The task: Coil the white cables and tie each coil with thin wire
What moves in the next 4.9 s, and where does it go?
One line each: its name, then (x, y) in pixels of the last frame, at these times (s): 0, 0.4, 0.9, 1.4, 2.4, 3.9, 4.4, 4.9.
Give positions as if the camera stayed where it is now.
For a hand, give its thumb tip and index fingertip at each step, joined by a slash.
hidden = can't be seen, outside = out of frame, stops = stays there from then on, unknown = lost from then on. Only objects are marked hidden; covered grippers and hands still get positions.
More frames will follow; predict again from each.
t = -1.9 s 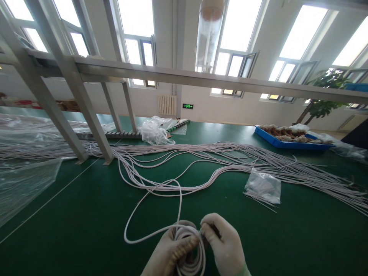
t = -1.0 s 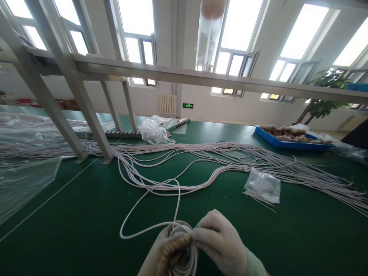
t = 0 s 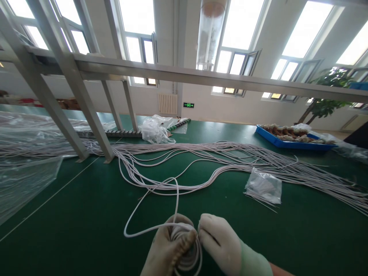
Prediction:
white cable coil: (186, 248) (181, 245) (185, 240) (185, 245) (185, 240) (184, 227) (187, 222) (195, 217)
thin white tie wire: (198, 232) (194, 227) (196, 232) (194, 230) (196, 229) (190, 212) hidden hidden
left hand: (199, 228)/(195, 231) (187, 220)/(185, 225) (201, 231)/(192, 233) (193, 220)/(191, 226) (198, 230)/(190, 234) (184, 232)/(184, 216) (187, 234)/(184, 227) (185, 215)/(187, 209)
right hand: (199, 233)/(203, 244) (202, 220)/(198, 222) (195, 230)/(199, 238) (198, 231)/(197, 235) (195, 228)/(200, 237) (182, 252)/(181, 238) (185, 237)/(186, 230) (195, 221)/(191, 219)

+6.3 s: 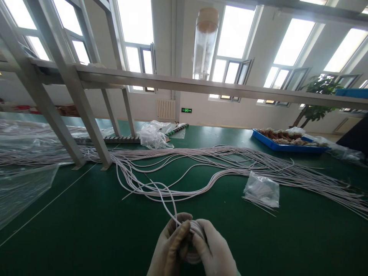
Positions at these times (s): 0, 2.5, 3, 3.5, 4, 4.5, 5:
white cable coil: (193, 239) (189, 242) (194, 252) (195, 254) (194, 249) (195, 244) (195, 246)
thin white tie wire: hidden (252, 201) (208, 234) (187, 241) (189, 241) (194, 254) (194, 230)
right hand: (193, 233)/(189, 228) (258, 211)/(255, 210) (225, 233)/(220, 235) (203, 235)/(199, 239) (201, 231)/(197, 236) (191, 254)/(192, 214) (194, 240)/(188, 216)

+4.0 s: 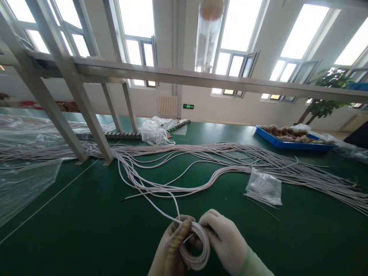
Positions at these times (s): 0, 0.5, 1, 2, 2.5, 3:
white cable coil: (194, 245) (195, 240) (195, 242) (194, 252) (192, 252) (191, 254)
thin white tie wire: (189, 237) (194, 250) (195, 227) (199, 222) (199, 224) (196, 236)
left hand: (190, 217)/(193, 221) (188, 218)/(189, 218) (193, 217)/(194, 216) (198, 229)/(195, 228) (194, 232)/(195, 231) (190, 234)/(194, 229)
right hand: (202, 227)/(198, 232) (191, 249)/(192, 211) (194, 236)/(188, 212) (196, 212)/(192, 218) (203, 222)/(196, 221) (200, 236)/(197, 238)

